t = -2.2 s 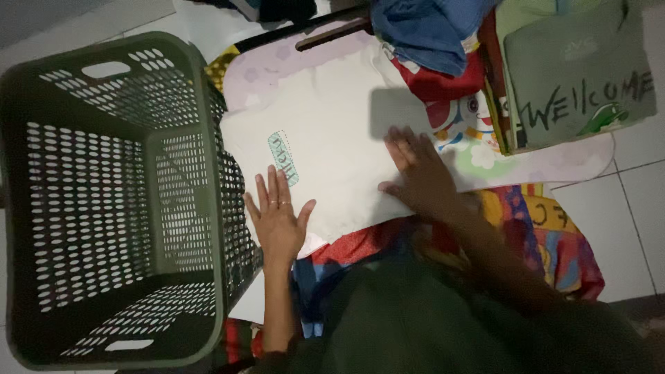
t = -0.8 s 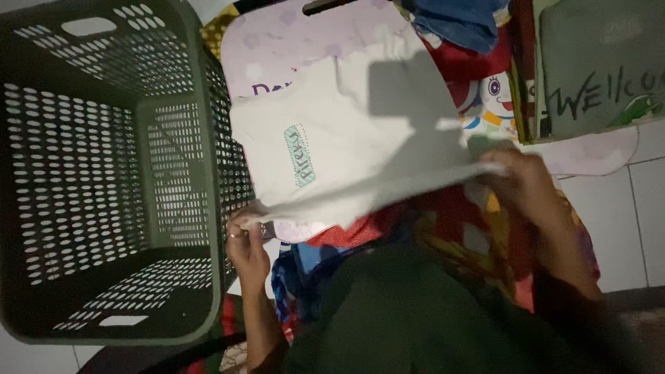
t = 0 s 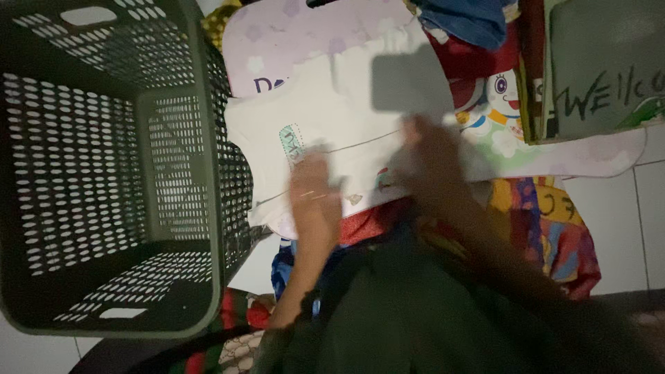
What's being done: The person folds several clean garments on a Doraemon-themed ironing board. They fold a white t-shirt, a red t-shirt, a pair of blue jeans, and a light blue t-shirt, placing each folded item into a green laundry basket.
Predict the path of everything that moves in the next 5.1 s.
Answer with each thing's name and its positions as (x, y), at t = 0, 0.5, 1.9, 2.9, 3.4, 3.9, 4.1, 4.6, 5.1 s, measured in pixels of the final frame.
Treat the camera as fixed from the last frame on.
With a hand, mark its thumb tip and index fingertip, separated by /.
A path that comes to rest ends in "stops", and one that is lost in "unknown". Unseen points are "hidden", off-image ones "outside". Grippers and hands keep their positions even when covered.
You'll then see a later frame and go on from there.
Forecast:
white t-shirt with bear print: (338, 130) (344, 117) (345, 126) (353, 141) (354, 143) (354, 142) (355, 143) (357, 140) (362, 145)
left hand: (339, 183)/(320, 156) (350, 177)/(307, 146) (313, 83)/(300, 62) (352, 133)/(348, 99) (340, 139)/(329, 122) (347, 138)/(303, 98) (332, 133)/(278, 106) (305, 125)/(253, 106) (374, 151)/(335, 108)
right hand: (402, 168)/(405, 133) (401, 186)/(421, 127) (402, 49)/(399, 54) (409, 120)/(404, 104) (430, 124)/(428, 107) (389, 138)/(412, 85) (390, 140)/(414, 86) (405, 131)/(437, 86) (404, 149)/(443, 97)

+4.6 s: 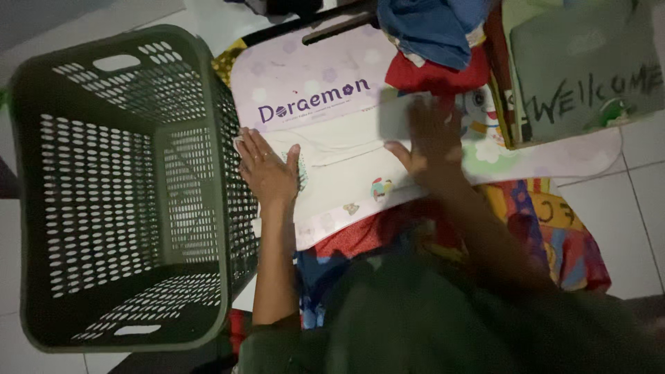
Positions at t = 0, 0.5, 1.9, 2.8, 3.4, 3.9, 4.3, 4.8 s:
white t-shirt with bear print: (345, 159) (350, 162) (366, 156) (385, 151) (336, 166) (357, 162) stops
left hand: (297, 148)/(249, 133) (361, 167)/(323, 131) (395, 191)/(351, 145) (436, 217)/(405, 172) (404, 245)/(389, 217) (370, 166)/(346, 124) (345, 157)/(296, 128) (375, 134)/(356, 107)
right hand: (389, 148)/(413, 106) (389, 165)/(420, 116) (422, 147)/(451, 123) (439, 124)/(441, 110) (343, 147)/(334, 134) (356, 170)/(385, 126) (353, 185)/(381, 134) (378, 192)/(408, 147)

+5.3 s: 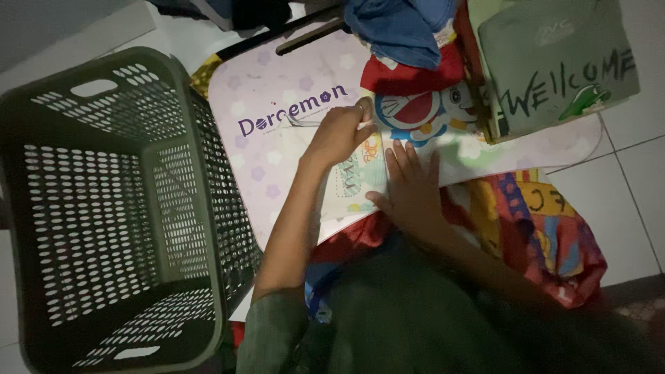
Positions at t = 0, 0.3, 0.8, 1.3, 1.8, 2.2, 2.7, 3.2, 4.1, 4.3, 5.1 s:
white t-shirt with bear print: (343, 171) (339, 154) (297, 77) (307, 131) (310, 132) (312, 128) (312, 128) (312, 128) (308, 130) (311, 129) (308, 133)
left hand: (375, 129)/(366, 117) (353, 117)/(339, 105) (239, 61)/(222, 50) (290, 189)/(292, 177) (293, 184)/(283, 178) (312, 155)/(296, 133) (325, 151)/(281, 129) (305, 171)/(267, 151) (302, 169)/(261, 152) (298, 157)/(252, 142) (292, 147)/(262, 132)
right hand: (368, 196)/(392, 152) (382, 181)/(393, 161) (368, 56)/(372, 46) (371, 157)/(363, 149) (374, 161)/(369, 155) (340, 146)/(338, 123) (320, 147)/(335, 99) (343, 162)/(359, 112) (345, 140)/(363, 129) (339, 135)/(360, 123) (338, 134)/(348, 122)

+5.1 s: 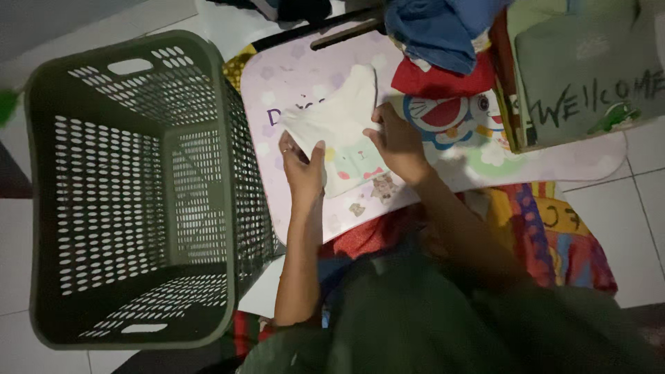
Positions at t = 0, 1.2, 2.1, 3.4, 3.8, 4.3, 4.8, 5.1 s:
white t-shirt with bear print: (338, 130) (595, 54) (588, 40) (619, 38) (604, 40) (619, 56) (619, 57) (628, 58)
left hand: (321, 141)/(292, 124) (560, 64)/outside (596, 66)/outside (595, 105)/outside (591, 109)/outside (566, 153)/(560, 39) (556, 166)/(553, 59) (522, 164)/(517, 85)
right hand: (366, 133)/(378, 122) (648, 51)/outside (586, 22)/outside (600, 42)/outside (595, 45)/outside (596, 70)/outside (599, 75)/outside (592, 91)/outside

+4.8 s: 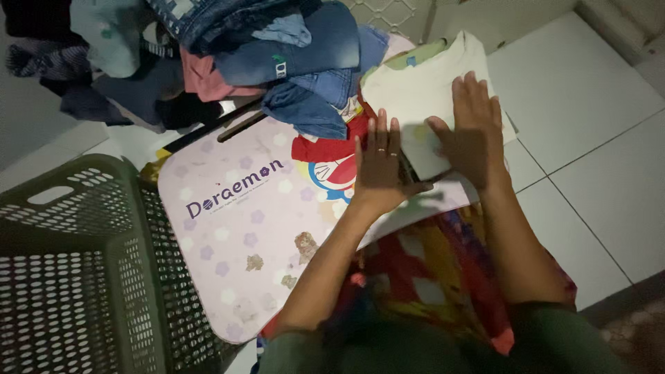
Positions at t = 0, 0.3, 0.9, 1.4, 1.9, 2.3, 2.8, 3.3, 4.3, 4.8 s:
red shorts with white lettering: (327, 146) (327, 146) (327, 146) (321, 150) (306, 163) (278, 171) (231, 257) (228, 233) (230, 211) (279, 223)
left hand: (432, 192)/(390, 120) (414, 196)/(383, 139) (332, 182)/(312, 162) (320, 191)/(304, 168) (304, 194)/(277, 164) (281, 208)/(273, 194) (241, 250)/(230, 244) (187, 217)/(182, 204) (184, 205)/(169, 189) (217, 236)/(213, 237)
right hand: (428, 121)/(460, 78) (431, 132)/(458, 89) (347, 180)/(339, 164) (336, 162)/(326, 149) (309, 194)/(300, 183) (293, 211)/(283, 200) (259, 220)/(244, 192) (272, 181)/(275, 164) (275, 230)/(257, 219) (262, 282)/(256, 267)

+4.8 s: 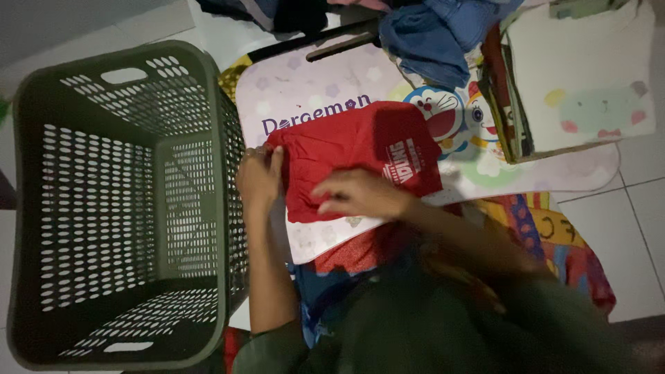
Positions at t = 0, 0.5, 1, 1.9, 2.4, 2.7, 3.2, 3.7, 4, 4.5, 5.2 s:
red shorts with white lettering: (355, 156) (352, 163) (351, 160) (333, 137) (339, 142) (342, 158) (343, 169) (324, 151) (319, 140) stops
left hand: (278, 150)/(271, 151) (298, 178)/(290, 185) (278, 174)/(277, 170) (253, 130)/(227, 123) (288, 170)/(265, 151) (287, 195)/(265, 172) (272, 155)/(267, 161) (225, 144)/(227, 144) (261, 147)/(224, 133) (260, 163)/(224, 148) (269, 190)/(260, 186)
right hand: (324, 211)/(318, 194) (416, 140)/(426, 134) (420, 137)/(427, 133) (384, 62)/(383, 54) (401, 134)/(415, 118) (416, 146)/(421, 134) (356, 100)/(367, 83) (356, 59)/(362, 60) (352, 70)/(356, 61) (363, 94)/(367, 69) (405, 167)/(416, 159)

